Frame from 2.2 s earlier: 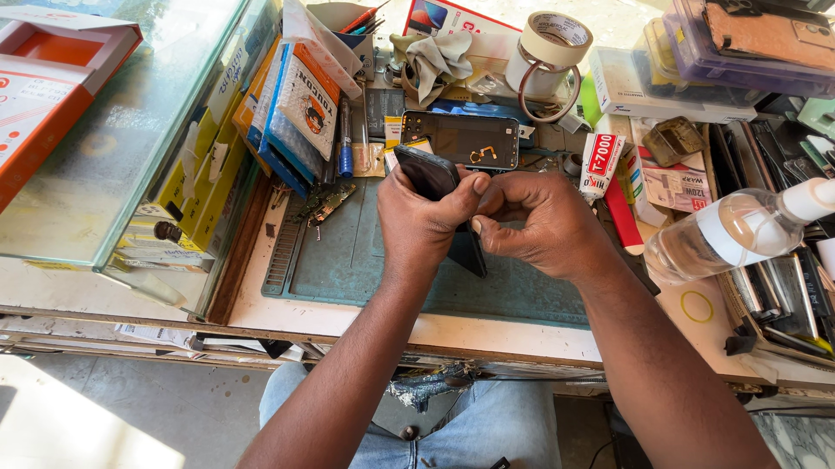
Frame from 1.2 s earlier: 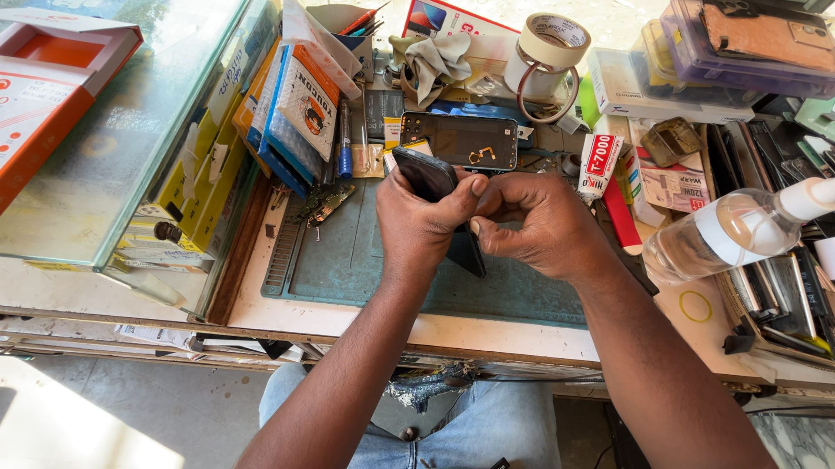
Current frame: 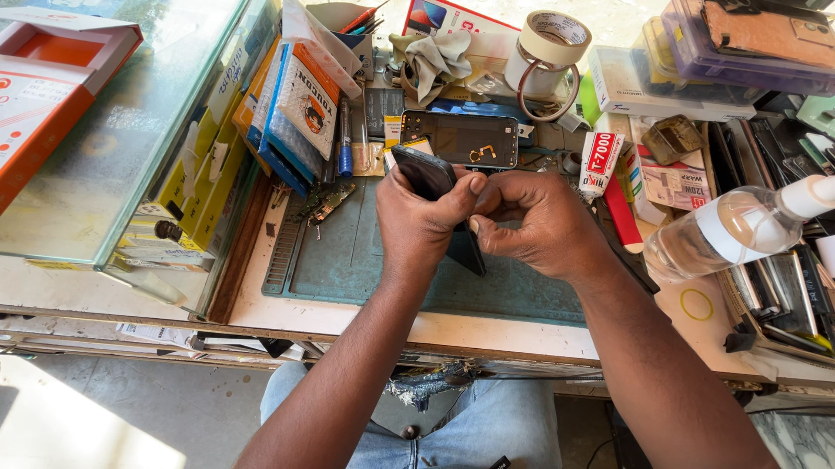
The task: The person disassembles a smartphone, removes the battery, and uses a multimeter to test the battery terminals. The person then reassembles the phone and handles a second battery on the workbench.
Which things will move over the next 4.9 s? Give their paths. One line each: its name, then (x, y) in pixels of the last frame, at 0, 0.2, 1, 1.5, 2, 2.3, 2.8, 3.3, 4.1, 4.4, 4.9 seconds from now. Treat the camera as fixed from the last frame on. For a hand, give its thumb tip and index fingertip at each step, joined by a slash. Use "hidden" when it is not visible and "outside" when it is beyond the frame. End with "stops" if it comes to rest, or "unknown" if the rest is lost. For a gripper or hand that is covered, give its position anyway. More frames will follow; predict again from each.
opened smartphone with yellow-edged battery: (438, 206) (439, 206) (440, 205) (436, 205) (435, 193) (440, 190) (446, 173) (423, 201) (444, 200) (439, 203) (440, 207)
left hand: (480, 180)/(466, 177) (480, 180)/(468, 178) (482, 180)/(468, 177) (473, 177)/(462, 174) (405, 154)/(422, 152) (385, 148)/(417, 133) (417, 161)/(423, 144) (391, 186)/(430, 150) (393, 179)/(424, 169) (420, 200)/(426, 184) (420, 202)/(429, 183)
right hand: (475, 226)/(479, 224) (475, 227)/(480, 224) (475, 227)/(479, 225) (472, 226)/(473, 220) (457, 225)/(454, 204) (465, 211)/(466, 197) (475, 192)/(478, 176) (437, 248)/(435, 213) (457, 216)/(448, 205) (455, 223)/(449, 208) (452, 229)/(453, 215)

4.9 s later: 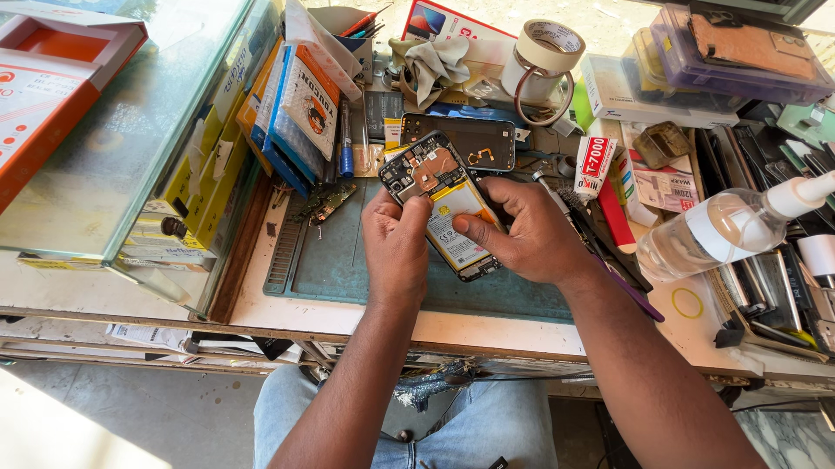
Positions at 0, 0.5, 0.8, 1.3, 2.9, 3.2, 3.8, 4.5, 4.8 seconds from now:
opened smartphone with yellow-edged battery: (444, 205) (438, 210) (417, 201) (412, 198) (467, 213) (458, 225) (472, 225) (485, 226) (454, 226)
left hand: (425, 199)/(433, 181) (431, 190)/(429, 175) (400, 181)/(395, 168) (401, 182)/(396, 173) outside/(1, 300) outside outside outside outside
right hand: (456, 226)/(456, 213) (460, 224)/(448, 217) (469, 234)/(447, 207) (470, 235)/(451, 212) (480, 243)/(473, 226) (455, 243)/(448, 235) unknown

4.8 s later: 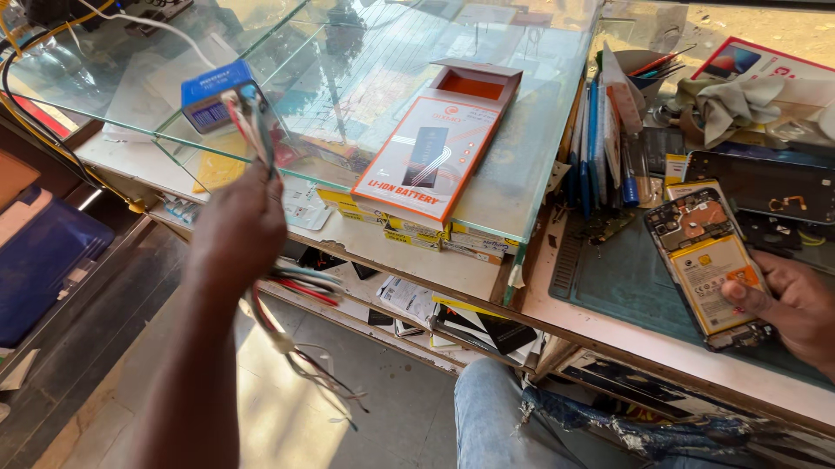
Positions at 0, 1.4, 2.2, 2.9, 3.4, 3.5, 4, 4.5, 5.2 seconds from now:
opened smartphone with yellow-edged battery: (711, 267) (690, 274) (698, 268) (686, 264) (730, 277) (703, 319) (436, 412) (378, 374) (319, 392)
blue USB charging hub: (219, 95) (206, 83) (206, 83) (206, 83) (206, 83) (206, 83) (206, 83) hidden hidden
bundle of multicoloured charging cables: (258, 284) (291, 243) (291, 243) (291, 243) (308, 244) (307, 252) (314, 270) (300, 278) (303, 311)
left hand: (275, 178)/(270, 181) (248, 193)/(185, 179) (358, 337)/(349, 330) (376, 346)/(348, 336) (387, 391)/(386, 381) (385, 394)/(375, 395) (386, 366)/(390, 357) (364, 375)/(376, 364) (308, 397)/(317, 384)
right hand: (729, 290)/(712, 280) (710, 297)/(692, 282) (708, 293)/(695, 279) (704, 291)/(686, 277) (742, 322)/(725, 299) (723, 368)/(697, 341) (453, 435)/(440, 416) (404, 371)/(398, 392) (412, 350)/(393, 337)

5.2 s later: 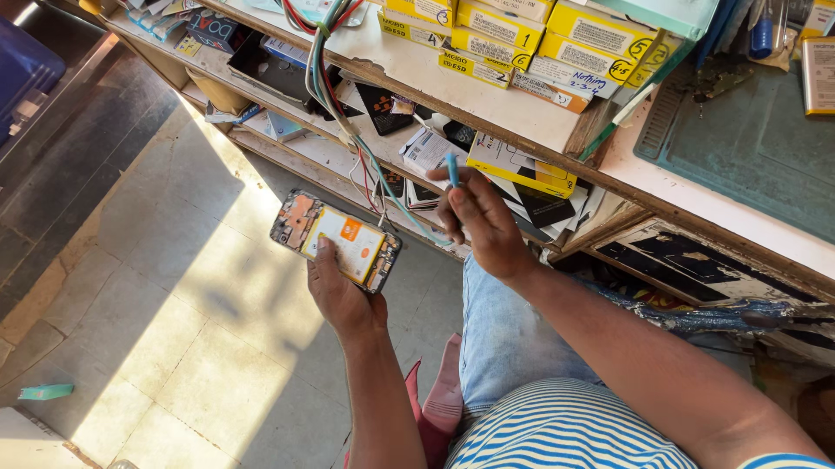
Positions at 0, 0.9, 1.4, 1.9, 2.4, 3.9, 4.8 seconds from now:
bundle of multicoloured charging cables: (339, 115) (343, 107) (342, 107) (344, 107) (337, 108) (324, 115) (320, 126)
left hand: (323, 244)/(332, 233) (323, 241)/(313, 234) (325, 242)/(317, 239) (331, 243)/(316, 235) (336, 242)/(320, 237) (379, 253)/(345, 238) (386, 236)/(342, 241)
right hand: (454, 198)/(428, 186) (408, 261)/(410, 251) (410, 264)/(411, 252) (409, 267)/(411, 254) (406, 273)/(411, 259) (421, 267)/(417, 254) (414, 271)/(418, 279)

